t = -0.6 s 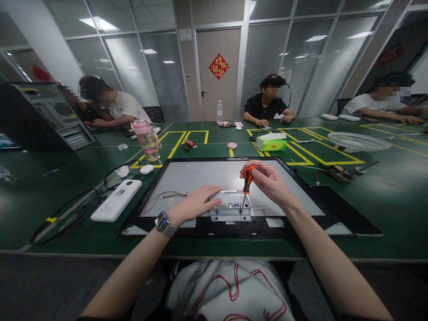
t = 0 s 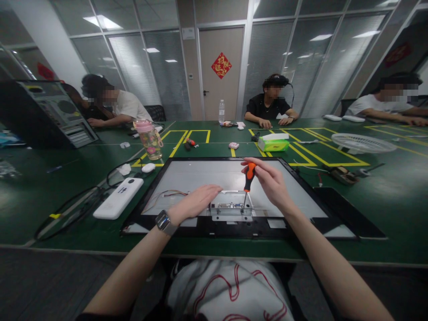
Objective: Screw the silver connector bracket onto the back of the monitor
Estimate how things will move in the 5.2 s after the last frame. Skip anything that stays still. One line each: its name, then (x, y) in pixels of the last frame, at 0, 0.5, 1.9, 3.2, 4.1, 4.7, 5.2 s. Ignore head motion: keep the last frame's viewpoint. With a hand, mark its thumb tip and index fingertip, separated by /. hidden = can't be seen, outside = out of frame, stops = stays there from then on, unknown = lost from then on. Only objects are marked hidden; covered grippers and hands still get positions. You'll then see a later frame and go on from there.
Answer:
orange and black screwdriver: (248, 184) (249, 185) (246, 186) (233, 187) (232, 189) (231, 191) (219, 190)
left hand: (217, 193)/(224, 191) (217, 205)/(217, 190) stops
right hand: (254, 168)/(245, 162) (253, 171)/(247, 165) (252, 172)/(243, 164) (239, 178)/(241, 169) (238, 182)/(238, 172) (236, 185)/(236, 174) (224, 182)/(210, 173)

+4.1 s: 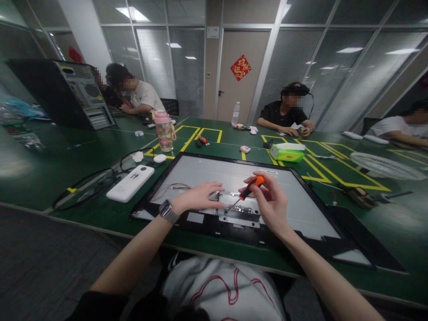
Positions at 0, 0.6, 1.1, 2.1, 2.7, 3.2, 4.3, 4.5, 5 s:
orange and black screwdriver: (246, 192) (245, 193) (234, 190) (238, 188) stops
right hand: (253, 186)/(254, 176) (251, 189)/(252, 177) (239, 183)/(227, 172) (241, 176)/(237, 168) (241, 176)/(235, 167) (238, 178)/(239, 170) (246, 170)/(239, 168) (246, 173)/(243, 174) (246, 174)/(239, 171)

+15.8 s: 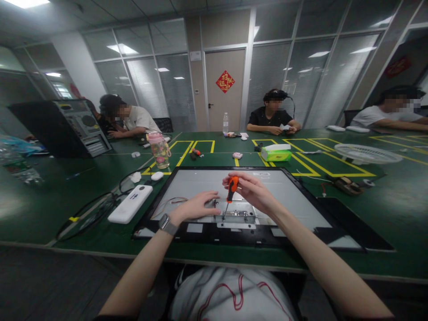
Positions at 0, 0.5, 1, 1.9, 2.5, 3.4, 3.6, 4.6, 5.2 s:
right hand: (239, 180)/(230, 176) (237, 181)/(229, 174) (235, 182)/(230, 177) (239, 184)/(236, 180) (237, 181)/(230, 173) (238, 185)/(235, 183) (241, 181)/(234, 181) (240, 186)/(234, 184) (237, 182)/(231, 177)

